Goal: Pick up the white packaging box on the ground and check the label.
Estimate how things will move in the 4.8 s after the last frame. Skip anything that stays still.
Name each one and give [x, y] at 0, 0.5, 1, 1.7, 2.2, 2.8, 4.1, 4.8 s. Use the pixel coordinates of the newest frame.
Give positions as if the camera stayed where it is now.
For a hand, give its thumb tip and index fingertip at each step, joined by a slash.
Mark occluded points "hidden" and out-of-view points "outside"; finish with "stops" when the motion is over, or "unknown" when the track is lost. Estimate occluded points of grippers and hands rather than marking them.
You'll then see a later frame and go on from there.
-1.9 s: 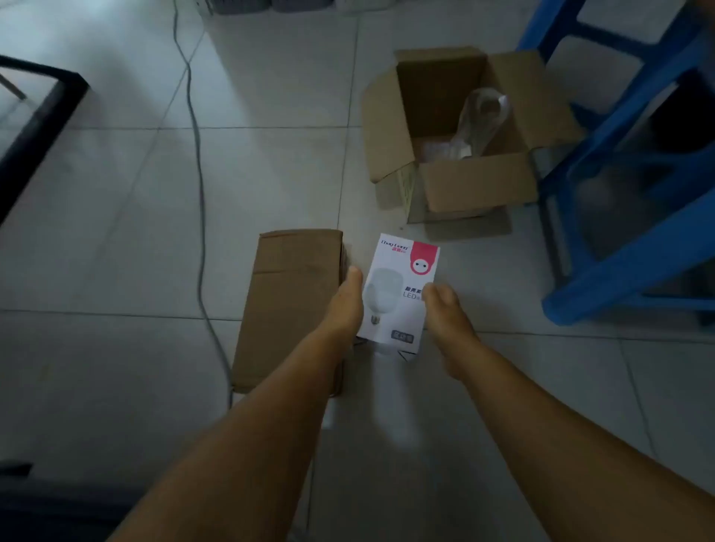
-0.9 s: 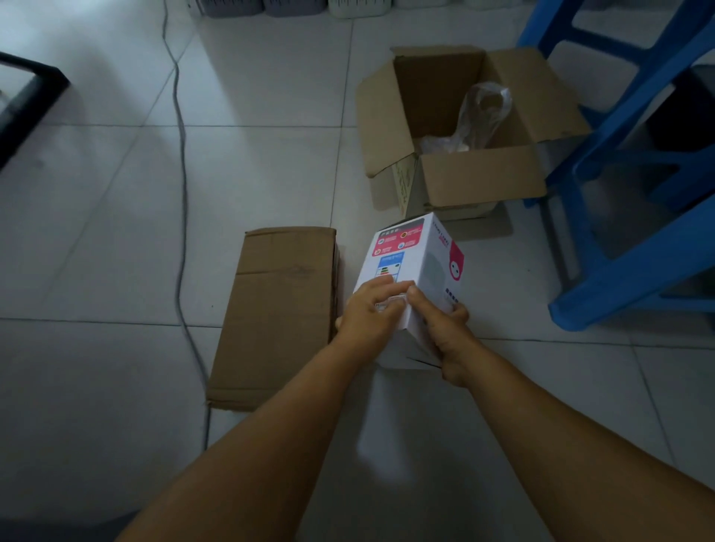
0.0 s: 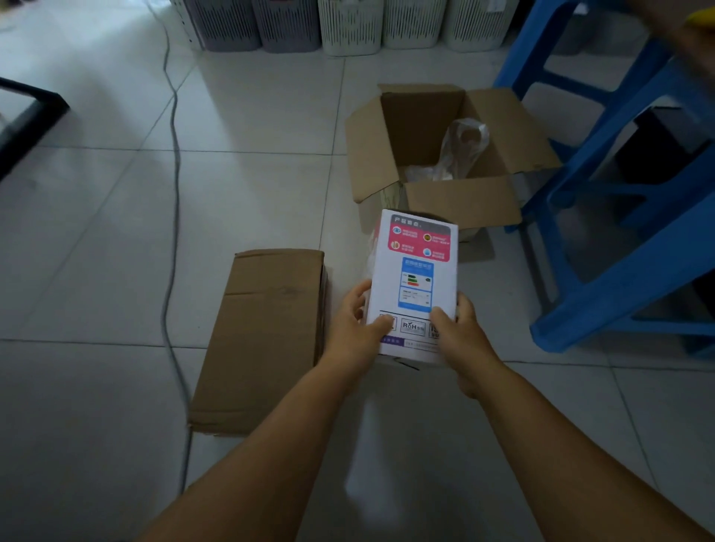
white and pink light bulb box: [412, 286] [414, 277] [407, 286] [399, 281] [406, 268] [394, 252] [398, 246] [391, 243]
left hand: [390, 316]/[375, 280] [407, 302]/[409, 275] [397, 299]/[392, 268] [382, 287]/[384, 279] [386, 290]/[361, 250] [377, 270]/[351, 247] [376, 266]/[352, 243] [371, 265]/[349, 242]
right hand: [432, 309]/[439, 296] [410, 283]/[441, 302] [419, 293]/[424, 296] [438, 292]/[403, 276] [414, 251]/[420, 197] [396, 280]/[383, 265] [395, 278]/[384, 252] [417, 269]/[406, 252]

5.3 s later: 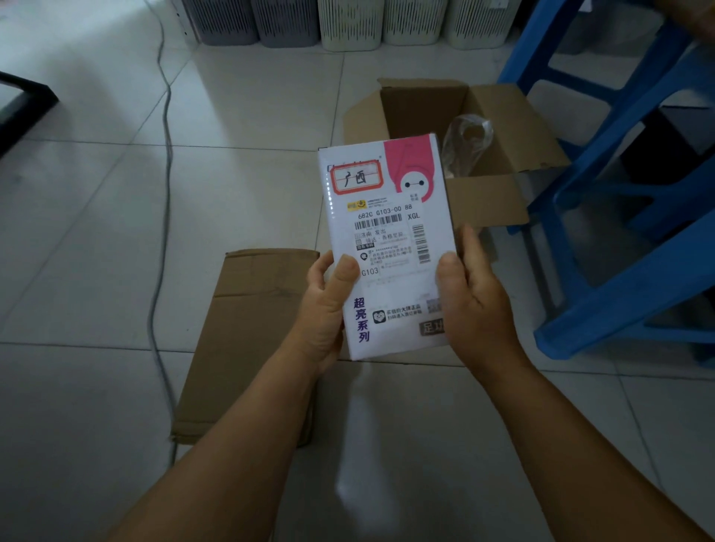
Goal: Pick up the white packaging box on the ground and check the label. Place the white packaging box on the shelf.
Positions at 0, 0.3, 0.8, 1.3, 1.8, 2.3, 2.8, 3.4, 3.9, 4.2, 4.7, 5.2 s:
white and pink light bulb box: [391, 246] [401, 244] [475, 161] hidden hidden hidden hidden hidden hidden hidden hidden hidden
left hand: [371, 262]/[347, 253] [386, 266]/[352, 255] [468, 152]/[372, 185] unknown
right hand: [443, 254]/[446, 219] [465, 257]/[453, 220] [673, 125]/[620, 81] unknown

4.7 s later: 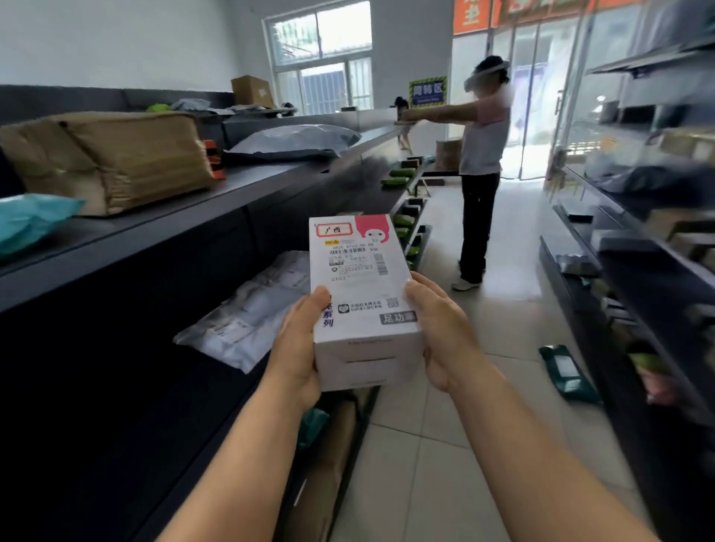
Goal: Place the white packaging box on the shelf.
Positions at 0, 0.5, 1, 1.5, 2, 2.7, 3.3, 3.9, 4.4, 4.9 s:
white and pink light bulb box: [363, 300] [484, 240] [494, 200] [465, 177] [453, 154] [410, 115] [381, 93] [372, 120] stops
left hand: [329, 291]/[344, 291] [468, 227]/[453, 243] [476, 191]/[469, 204] [454, 169]/[445, 182] [450, 148]/[436, 158] [420, 123]/[395, 117] [397, 103]/[366, 93] [372, 115]/[363, 117] [366, 111]/[348, 114] [361, 104]/[346, 106]
right hand: [403, 287]/[395, 271] [520, 230]/[514, 224] [526, 196]/[516, 198] [488, 174]/[479, 173] [474, 151]/[465, 153] [422, 120]/[416, 116] [391, 91]/[383, 95] [376, 99]/[371, 110] [376, 96]/[370, 98] [370, 100]/[359, 101]

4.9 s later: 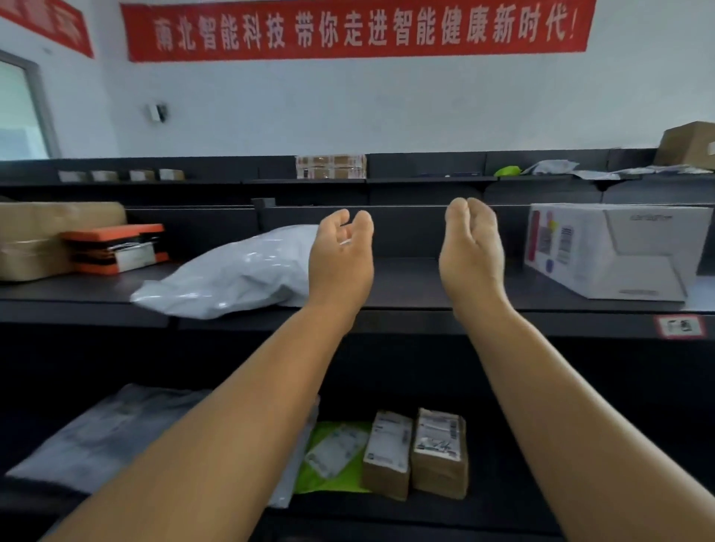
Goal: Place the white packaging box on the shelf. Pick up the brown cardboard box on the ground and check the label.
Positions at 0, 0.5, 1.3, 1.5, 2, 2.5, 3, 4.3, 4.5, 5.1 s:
left hand: [363, 211]/[351, 208] outside outside unknown
right hand: [459, 199]/[464, 196] outside/[19, 275] outside outside outside outside outside unknown

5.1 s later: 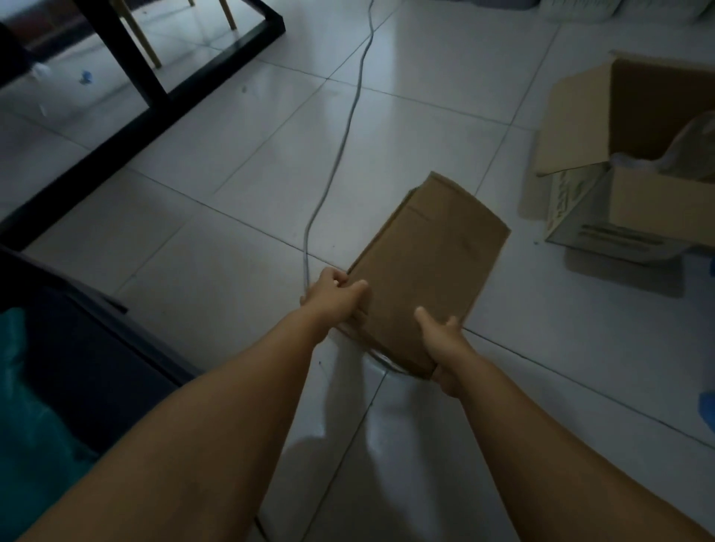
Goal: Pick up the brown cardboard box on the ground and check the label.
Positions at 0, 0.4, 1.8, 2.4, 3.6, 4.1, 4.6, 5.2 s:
flat brown cardboard box: [419, 276] [449, 274] [436, 240] [460, 221] [500, 183] [503, 163] [503, 158] [495, 154]
left hand: [373, 279]/[354, 284] [423, 292]/[407, 298] [397, 261]/[377, 235] [404, 251]/[410, 253] [447, 241]/[412, 197] [446, 229]/[411, 187] stops
right hand: [412, 299]/[442, 313] [443, 274]/[442, 308] [497, 258]/[490, 257] [537, 242]/[500, 246] [489, 248]/[528, 181] [459, 277]/[468, 217] [454, 278]/[470, 217] [466, 279]/[486, 215]

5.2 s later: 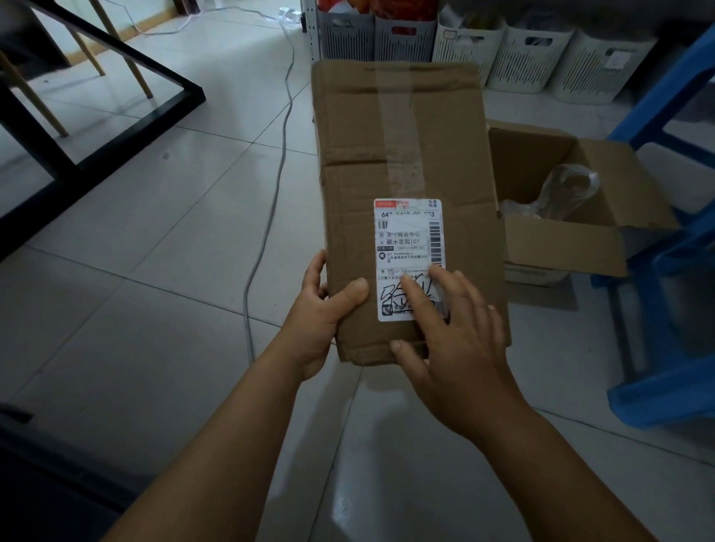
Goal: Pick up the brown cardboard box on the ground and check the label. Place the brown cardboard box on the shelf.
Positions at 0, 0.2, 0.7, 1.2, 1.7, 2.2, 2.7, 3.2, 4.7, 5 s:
flat brown cardboard box: [409, 213] [409, 212] [404, 212] [411, 214] [412, 213] [411, 213] [434, 229] [445, 240] hidden hidden
left hand: [377, 292]/[338, 250] [370, 290]/[339, 250] [368, 291]/[336, 249] [381, 293]/[337, 250] [370, 294]/[337, 249] [376, 294]/[339, 252] [400, 300]/[356, 256] [400, 300]/[356, 275] unknown
right hand: [397, 340]/[406, 278] [399, 337]/[412, 276] [394, 334]/[413, 266] [414, 304]/[432, 257] [395, 319]/[397, 263] [404, 315]/[414, 256] [439, 278]/[525, 230] [485, 277]/[551, 233] unknown

